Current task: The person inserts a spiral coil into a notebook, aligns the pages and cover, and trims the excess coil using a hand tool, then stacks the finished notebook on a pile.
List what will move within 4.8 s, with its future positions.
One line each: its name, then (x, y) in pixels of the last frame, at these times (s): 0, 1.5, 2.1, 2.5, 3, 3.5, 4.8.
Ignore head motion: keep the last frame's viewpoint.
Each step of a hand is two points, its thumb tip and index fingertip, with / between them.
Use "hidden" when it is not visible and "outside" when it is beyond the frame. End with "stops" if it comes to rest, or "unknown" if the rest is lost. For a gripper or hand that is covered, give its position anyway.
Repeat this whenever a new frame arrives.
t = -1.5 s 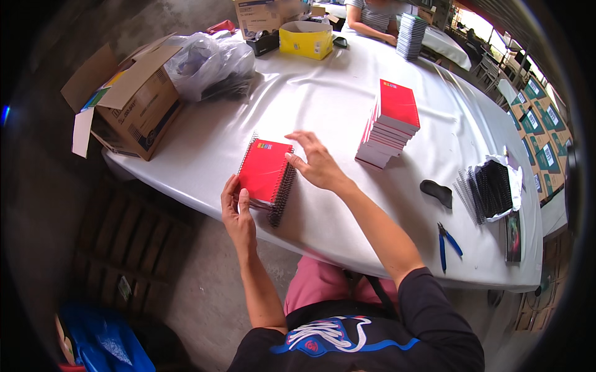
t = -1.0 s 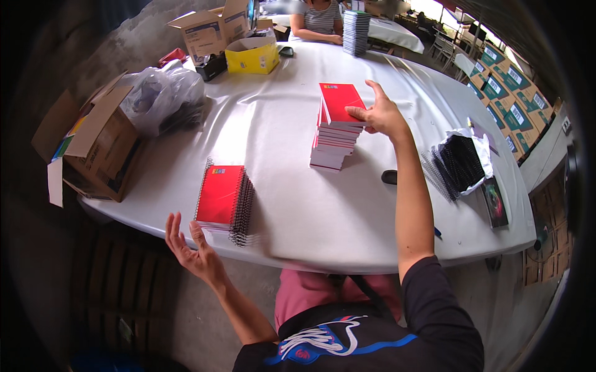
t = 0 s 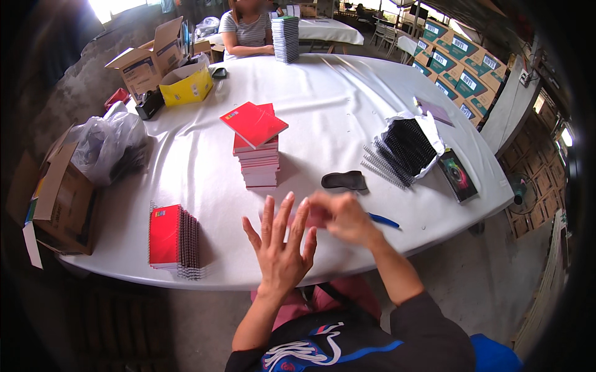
red notebook: (315, 218) (300, 231) (303, 231) (300, 232) (302, 234) (305, 235) (315, 240)
black spiral coil: hidden (351, 223) (359, 233) (353, 235) (357, 235) hidden (332, 238)
black rubber pad: (345, 181) (345, 181) (345, 181) (345, 181) (344, 233) (344, 236) (306, 229)
left hand: (309, 229)/(303, 202) (328, 231)/(307, 229) (335, 232)/(310, 225) (327, 233)/(302, 226) (326, 235)/(297, 228) (327, 238)/(300, 228) (322, 243)/(280, 217)
right hand: (319, 213)/(313, 203) (340, 224)/(334, 219) (337, 224)/(334, 220) (338, 220)/(332, 215) (348, 220)/(338, 212) (347, 221)/(333, 215) (324, 218)/(311, 213)

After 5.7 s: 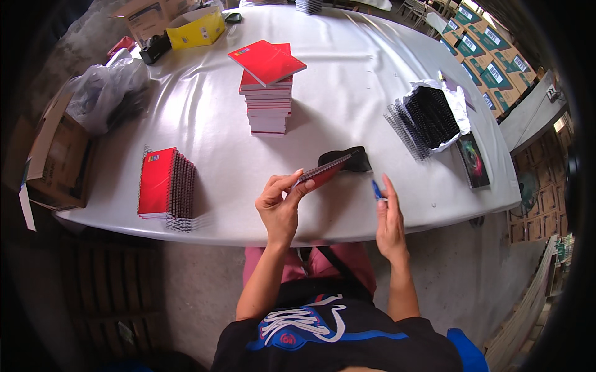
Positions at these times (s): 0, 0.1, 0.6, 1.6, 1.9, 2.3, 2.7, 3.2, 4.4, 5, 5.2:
red notebook: (319, 177) (316, 179) (313, 169) (187, 178) (160, 182) (155, 181) stops
red notebook: (267, 61) (267, 61) (267, 61) (267, 61) (267, 61) (267, 61) (280, 44) (291, 188) stops
black spiral coil: (323, 168) (319, 169) (318, 160) (165, 162) (143, 183) (140, 179) stops
blue-handled cutting pliers: (377, 190) (346, 207) (317, 210) (401, 194) stops
left hand: (309, 184)/(299, 170) (306, 185)/(295, 168) (301, 190)/(297, 177) (154, 214)/(138, 206) (145, 204)/(137, 198) (135, 210)/(126, 205) (146, 209)/(116, 211) (308, 191)/(296, 179) (327, 189)/(304, 184) stops
right hand: (369, 206)/(378, 178) (340, 220)/(343, 186) (334, 208)/(315, 199) (209, 151)/(211, 129) (173, 152)/(175, 142) (174, 139)/(167, 114) (295, 44)/(311, 43) (332, 183)/(334, 158) (337, 186)/(332, 174) (339, 190)/(331, 180) (336, 185)/(328, 172)

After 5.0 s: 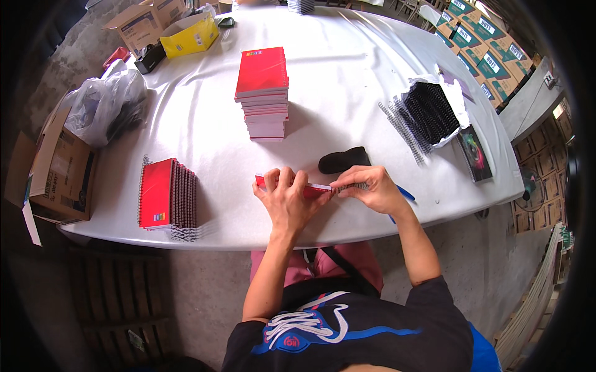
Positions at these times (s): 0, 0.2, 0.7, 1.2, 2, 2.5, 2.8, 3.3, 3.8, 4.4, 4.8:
red notebook: (296, 189) (295, 188) (295, 190) (299, 192) (300, 194) (308, 193) (308, 194) (312, 194) (313, 197) (303, 176) (303, 177)
black spiral coil: (354, 187) (351, 191) (353, 189) (357, 197) (338, 195) (333, 192) (326, 189) (320, 190) (319, 187) (308, 171) (312, 172)
black rubber pad: (344, 160) (344, 160) (341, 162) (337, 178) (333, 174) (324, 167) (318, 171) (296, 169) (351, 151) stops
blue-handled cutting pliers: (401, 195) (401, 195) (401, 195) (401, 195) (401, 195) (401, 195) (401, 195) (401, 195) (401, 195) (323, 208) (322, 228)
left hand: (327, 192)/(304, 185) (329, 196)/(303, 186) (326, 195)/(299, 182) (325, 196)/(297, 185) (318, 198)/(290, 186) (319, 196)/(284, 178) (319, 196)/(281, 174) (316, 197)/(269, 169) (288, 183)/(276, 176) (302, 184)/(271, 169) (302, 188)/(277, 180)
right hand: (340, 192)/(332, 182) (336, 188)/(328, 175) (347, 163)/(340, 150) (350, 175)/(329, 174) (327, 182)/(319, 173) (326, 171)/(316, 165) (319, 177)/(307, 170) (305, 172)/(296, 166) (370, 157)/(378, 125) (320, 218)/(319, 195) (331, 210)/(314, 207)

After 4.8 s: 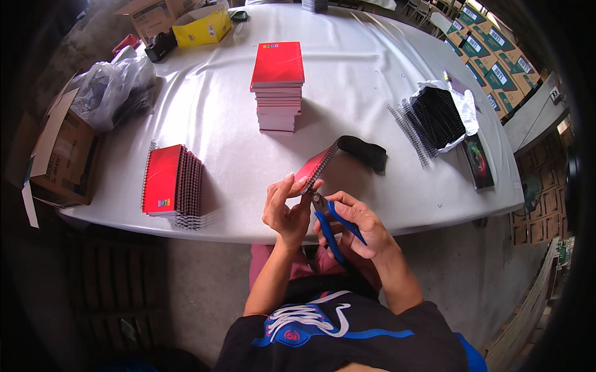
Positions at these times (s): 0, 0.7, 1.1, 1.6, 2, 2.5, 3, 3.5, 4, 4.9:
red notebook: (312, 171) (280, 170) (179, 141) (160, 179) stops
red notebook: (277, 63) (277, 63) (277, 63) (277, 63) (277, 63) (298, 39) (300, 195) (302, 191) (307, 191) (307, 191)
black spiral coil: (321, 167) (274, 147) (167, 151) (176, 181) stops
black spiral coil: hidden hidden hidden hidden hidden hidden hidden hidden (369, 186) (361, 200)
blue-handled cutting pliers: (332, 221) (390, 202) stops
left hand: (310, 182)/(288, 172) (236, 190)/(227, 179) (137, 219)/(119, 217) (148, 208)/(140, 199) (151, 202)/(149, 194) (141, 216)/(116, 219) (324, 198)/(310, 185) (335, 193)/(312, 184) (338, 194)/(314, 187) (334, 197)/(306, 182)
right hand: (339, 205)/(321, 202) (311, 171)/(311, 150) (189, 99)/(182, 81) (153, 148)/(134, 144) (289, 50)/(299, 24) (304, 51)/(338, 6) (367, 163)/(365, 141) (418, 120)/(415, 115) (356, 184)/(348, 176) (353, 169)/(347, 155)

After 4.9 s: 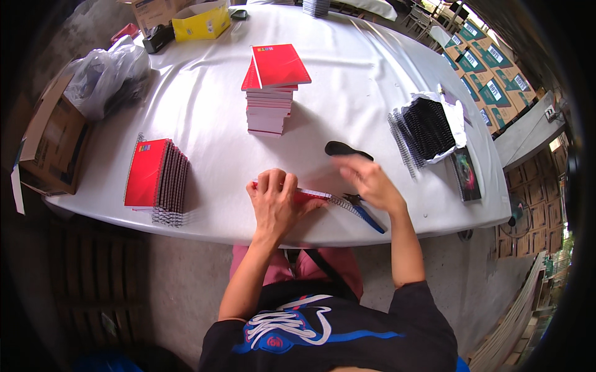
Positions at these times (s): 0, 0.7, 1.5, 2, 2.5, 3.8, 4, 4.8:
red notebook: (294, 193) (302, 200) (295, 195) (301, 193) (300, 194) (294, 168) (294, 167) (269, 165)
black spiral coil: (348, 206) (361, 223) (341, 208) (329, 198) (324, 200) (305, 163) (305, 162) (272, 141)
black rubber pad: (348, 152) (342, 204) (317, 194) (307, 184) (289, 194) (334, 159) stops
blue-handled cutting pliers: (364, 210) (364, 210) (364, 210) (364, 210) (364, 210) (318, 207) (313, 210) (389, 201)
left hand: (321, 201)/(293, 184) (321, 205)/(295, 189) (317, 205)/(292, 189) (312, 198)/(272, 170) (310, 201)/(266, 172) (291, 187)/(248, 161) (294, 188)/(252, 163) (226, 183)/(223, 164)
right hand: (342, 174)/(336, 159) (352, 199)/(332, 193) (335, 188)/(318, 180) (321, 183)/(305, 177) (305, 181)/(289, 174) (303, 218)/(314, 193) (299, 220)/(308, 198) (342, 186)/(352, 161)

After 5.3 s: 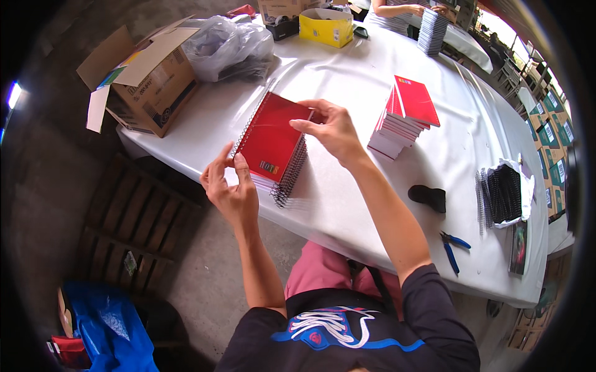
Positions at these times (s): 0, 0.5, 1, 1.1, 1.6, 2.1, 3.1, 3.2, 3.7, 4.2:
red notebook: (417, 100) (417, 100) (416, 97) (424, 90) (400, 216) (395, 222) (389, 217) stops
left hand: (239, 157)/(231, 144) (237, 173)/(226, 160) outside outside (404, 218)/(406, 199) (418, 233)/(402, 218) stops
right hand: (293, 125)/(298, 109) (330, 111)/(341, 80) (419, 103)/(433, 113) (429, 99)/(443, 102) (417, 232)/(419, 213) (482, 196)/(482, 192) (427, 235)/(421, 232) (423, 231)/(420, 229) (418, 238)/(423, 227) (437, 202)/(430, 193)

